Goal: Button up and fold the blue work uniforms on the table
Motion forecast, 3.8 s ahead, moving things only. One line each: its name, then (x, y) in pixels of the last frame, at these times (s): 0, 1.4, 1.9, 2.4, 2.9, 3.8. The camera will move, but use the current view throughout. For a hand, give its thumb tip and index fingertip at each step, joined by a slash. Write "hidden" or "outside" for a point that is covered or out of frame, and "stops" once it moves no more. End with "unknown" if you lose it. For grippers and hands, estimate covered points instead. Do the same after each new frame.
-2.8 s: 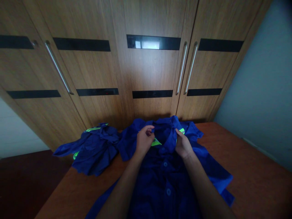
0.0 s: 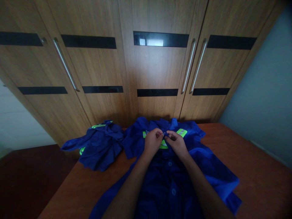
left hand: (163, 135)/(163, 135) (161, 135)/(162, 135) (162, 138)/(164, 136) (163, 137)/(164, 138) (164, 140)/(166, 142) (163, 125)/(156, 122)
right hand: (165, 137)/(165, 134) (165, 137)/(164, 138) (166, 137)/(165, 136) (167, 135)/(167, 138) (170, 130)/(170, 134) (175, 120)/(173, 116)

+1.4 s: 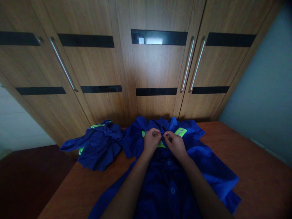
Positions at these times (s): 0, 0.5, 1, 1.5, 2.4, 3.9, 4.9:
left hand: (160, 134)/(161, 134) (161, 137)/(163, 135) (163, 136)/(163, 137) (163, 139)/(165, 141) (162, 124)/(155, 121) (147, 110)/(148, 100) (135, 162)/(136, 166)
right hand: (165, 136)/(163, 137) (165, 136)/(165, 135) (166, 134)/(167, 137) (169, 129)/(169, 133) (174, 119)/(172, 115) (174, 106)/(173, 98) (158, 161)/(154, 154)

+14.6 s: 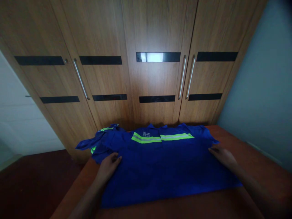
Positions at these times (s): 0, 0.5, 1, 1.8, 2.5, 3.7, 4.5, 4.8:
blue work shirt with reflective stripe: (167, 167) (168, 170) (177, 178) (179, 178) (180, 177) hidden (176, 173) (177, 175)
left hand: (123, 156)/(121, 158) (122, 169)/(121, 170) (129, 170)/(130, 167) (119, 143)/(116, 148) (124, 159)/(123, 158) unknown
right hand: (211, 147)/(211, 149) (220, 158)/(219, 157) (230, 164)/(232, 166) (214, 156)/(212, 153) (188, 156)/(185, 154) (188, 156)/(184, 154) (138, 156)/(137, 146) (148, 154)/(144, 144)

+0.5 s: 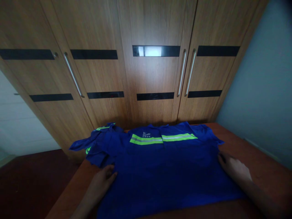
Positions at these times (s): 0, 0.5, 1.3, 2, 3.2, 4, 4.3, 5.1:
blue work shirt with reflective stripe: (167, 170) (176, 178) (179, 179) (179, 179) hidden (176, 175) stops
left hand: (118, 171)/(118, 172) (126, 172)/(128, 168) (116, 143)/(112, 148) (121, 161)/(119, 159) unknown
right hand: (219, 156)/(219, 155) (229, 162)/(232, 164) (214, 155)/(212, 151) (188, 155)/(184, 153) (187, 155)/(183, 153) (136, 156)/(134, 145) (146, 153)/(142, 144) (139, 146)/(137, 139)

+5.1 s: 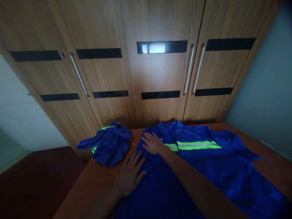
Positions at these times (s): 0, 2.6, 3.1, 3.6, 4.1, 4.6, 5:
right hand: (144, 146)/(142, 138) (237, 133)/(237, 139) (239, 134)/(237, 145) (236, 133)/(232, 136) (210, 156)/(206, 147) (212, 153)/(211, 145) (195, 143)/(194, 136)

